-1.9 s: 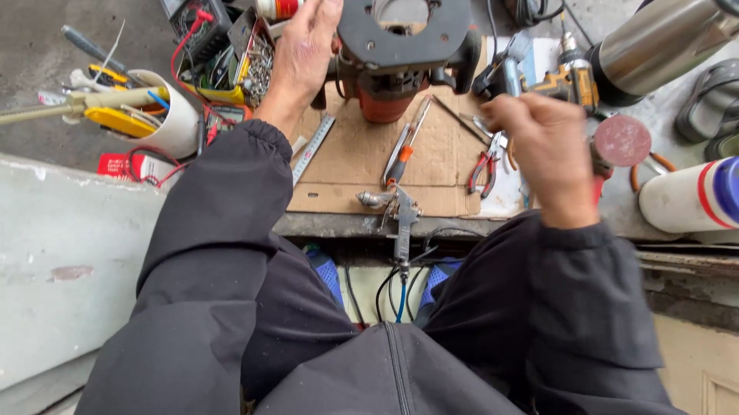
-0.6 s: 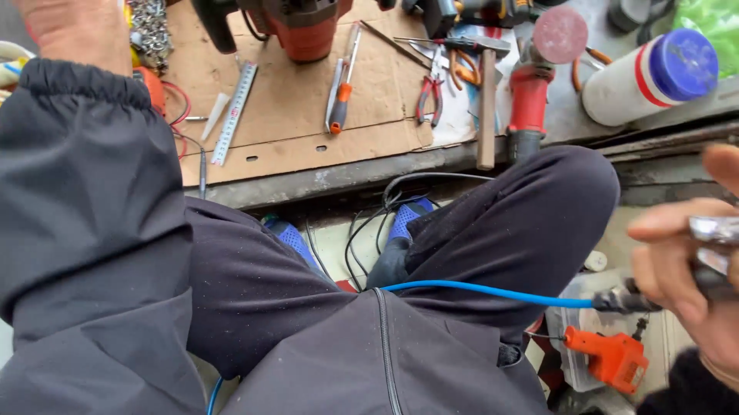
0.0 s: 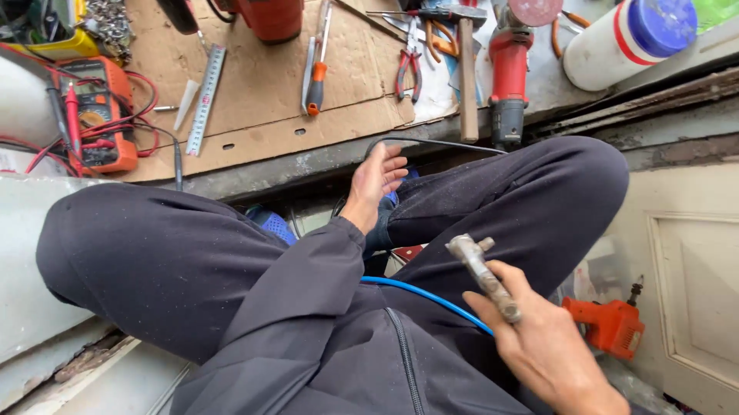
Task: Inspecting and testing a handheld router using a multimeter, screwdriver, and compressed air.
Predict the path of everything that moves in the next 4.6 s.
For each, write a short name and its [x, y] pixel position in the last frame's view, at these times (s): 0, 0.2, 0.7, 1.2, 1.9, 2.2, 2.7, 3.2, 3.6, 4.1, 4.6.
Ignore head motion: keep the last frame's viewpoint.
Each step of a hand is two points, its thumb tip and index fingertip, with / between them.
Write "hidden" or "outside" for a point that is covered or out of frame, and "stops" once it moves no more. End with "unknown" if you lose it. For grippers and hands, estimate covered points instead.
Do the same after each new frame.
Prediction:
metal air spray gun with blue hose: [483, 274] [472, 246] [427, 202] [546, 180] [733, 261] outside [554, 260] [519, 363] [544, 290] [672, 90] [639, 104]
left hand: [380, 146]/[400, 148] [385, 167]/[399, 165] [384, 182]/[385, 155] [366, 179]/[370, 151] [527, 141]/[539, 129] [461, 152]/[449, 177] [385, 111]/[410, 127] [427, 144]/[440, 161] [441, 132]/[447, 144] [385, 93]/[391, 105] [172, 55]/[224, 27]
right hand: [471, 305]/[481, 275] [456, 273]/[473, 255] [408, 214]/[417, 246] [519, 204]/[541, 212] [690, 269]/[659, 276] [731, 282]/[667, 268] [542, 268]/[514, 270] [534, 369]/[514, 355] [559, 297]/[528, 283] [660, 104]/[607, 102] [675, 161]/[552, 185]

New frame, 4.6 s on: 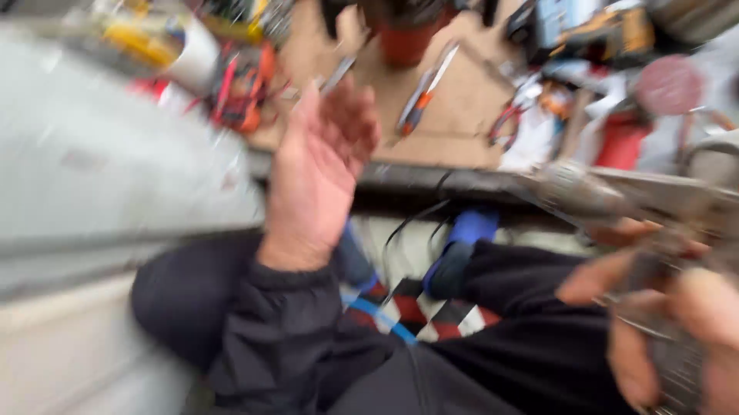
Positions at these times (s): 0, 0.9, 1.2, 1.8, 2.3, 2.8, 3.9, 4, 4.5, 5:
metal air spray gun with blue hose: [652, 236] [343, 330] [367, 295] [360, 303] [321, 288] [339, 300] [311, 300] [307, 299] [300, 218] [344, 189]
left hand: [306, 99]/[346, 86] [154, 295]/[140, 261] [174, 266]/[162, 240] [191, 277]/[187, 248] [110, 236]/[104, 207] [119, 222]/[113, 198] [49, 252]/[37, 217] [47, 253]/[34, 218] [48, 252]/[28, 222] [279, 139]/[279, 125]
right hand: [682, 297]/[575, 283] [344, 348]/[340, 323] [365, 320]/[369, 315] [367, 321]/[367, 304] [317, 316]/[323, 287] [355, 317]/[346, 281] [343, 316]/[317, 286] [330, 315]/[309, 287] [303, 239]/[307, 215] [331, 207]/[347, 184]

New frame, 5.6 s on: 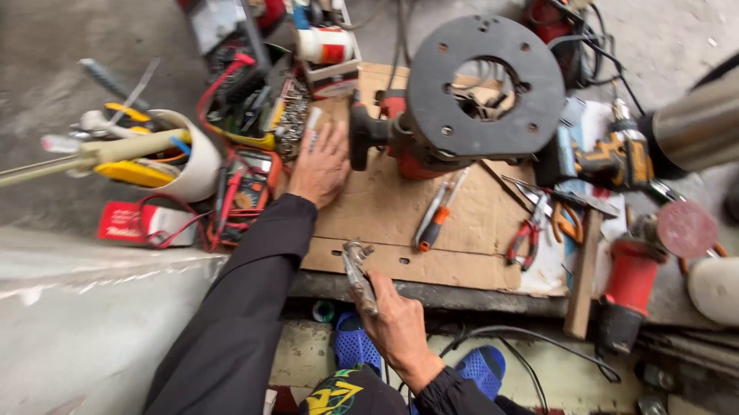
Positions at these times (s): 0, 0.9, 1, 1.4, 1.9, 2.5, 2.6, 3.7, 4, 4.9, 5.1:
metal air spray gun with blue hose: [359, 277] [526, 309] [550, 311] [637, 319] [634, 259] outside outside [595, 360] [631, 399] hidden hidden
left hand: [349, 162]/[352, 132] [351, 163]/[359, 129] [352, 164]/[361, 128] [352, 162]/[363, 121] [347, 169]/[353, 123] [364, 190]/[367, 187] [365, 192]/[368, 198] [389, 291]/[391, 287] [369, 291]/[367, 288] [342, 304]/[341, 288] [355, 286]/[353, 277]
right hand: [355, 295]/[367, 277] [506, 317]/[526, 315] [529, 315]/[548, 316] [619, 315]/[626, 329] [613, 262]/[617, 269] outside/[730, 144] outside [594, 389]/[597, 369] outside/[607, 398] outside outside

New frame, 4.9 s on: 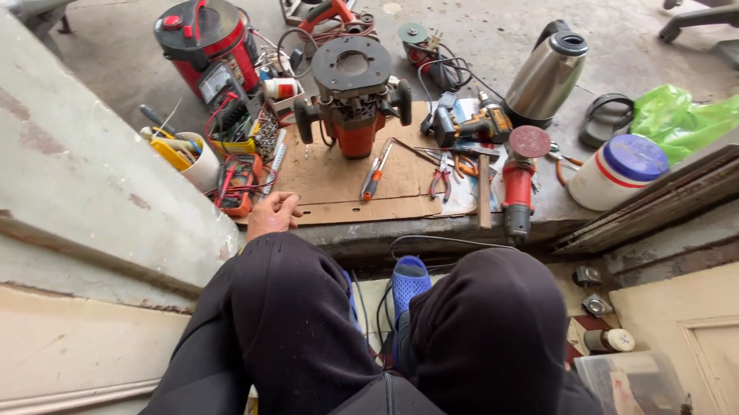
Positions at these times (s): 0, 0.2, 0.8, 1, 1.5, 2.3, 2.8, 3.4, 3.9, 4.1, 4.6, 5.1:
red and black plunge router: [352, 101] [352, 101] [356, 109] [356, 111] [353, 109] [338, 119] [339, 124] [339, 122] [343, 123] [344, 124] stops
left hand: [297, 201]/[297, 197] [298, 175]/[299, 178] [305, 118]/[294, 111] [317, 111]/[306, 111] [314, 75]/[308, 88] [302, 70]/[306, 77] [315, 77]/[308, 75] [319, 80]/[309, 75] [315, 85]/[306, 80] [316, 84]/[307, 79] [310, 86]/[304, 82] [331, 93]/[310, 73]
right hand: [499, 398]/[501, 393] [506, 404]/[508, 409] [484, 131]/[484, 134] [423, 77]/[428, 80] [393, 83]/[397, 96] [370, 138]/[384, 144] [378, 153]/[389, 152] [386, 155]/[393, 148] stops

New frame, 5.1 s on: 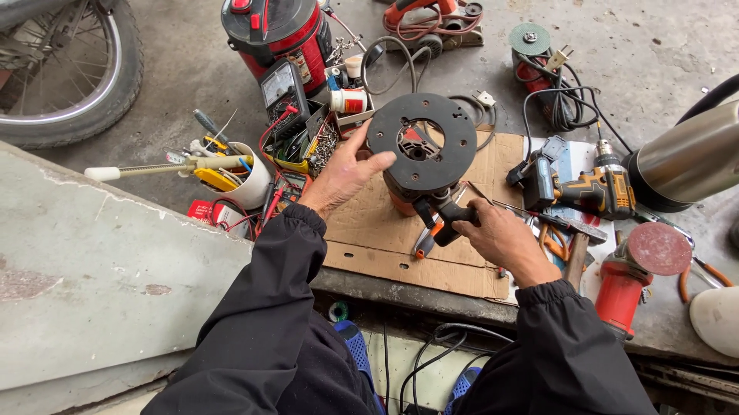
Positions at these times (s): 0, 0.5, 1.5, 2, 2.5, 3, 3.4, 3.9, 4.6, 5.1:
red and black plunge router: [420, 161] [420, 159] [420, 158] [420, 157] [425, 152] [418, 171] [390, 213] [397, 216] stops
left hand: [404, 156]/[384, 115] [405, 167]/[377, 114] [389, 143]/[376, 113] [362, 122]/[367, 109] [389, 101]/[391, 111] [371, 133]/[367, 155] [341, 172]/[336, 196] [359, 170]/[349, 188] [367, 174]/[358, 198] [365, 173]/[357, 197]
right hand: [457, 227]/[466, 208] [459, 226]/[468, 208] [458, 224]/[468, 207] [453, 222]/[466, 209] [464, 201]/[462, 210] [501, 168]/[483, 191] [457, 201]/[439, 223] [456, 216]/[447, 235] [448, 228]/[451, 224] [451, 227]/[450, 223]

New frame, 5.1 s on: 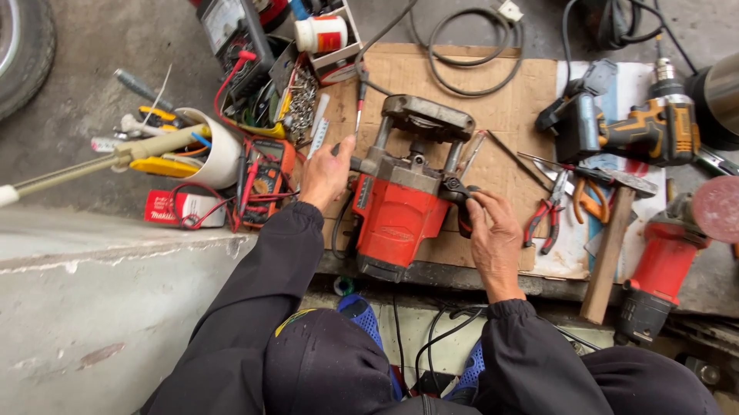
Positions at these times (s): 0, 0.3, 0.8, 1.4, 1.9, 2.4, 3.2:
red and black plunge router: [404, 194] [399, 196] [394, 181] [399, 190] [403, 189] [405, 191] [397, 160]
left hand: [356, 138]/[350, 167] [351, 137]/[338, 139] [429, 264]/[428, 238] [421, 256]/[428, 246] [332, 169]/[317, 146] [358, 152]/[351, 160] [278, 105]/[295, 95]
right hand: [471, 201]/[469, 195] [460, 128]/[471, 111] [412, 70]/[413, 78] [408, 91]/[422, 113] [496, 109]/[492, 128] [462, 183]/[470, 203] [494, 128]/[480, 152]

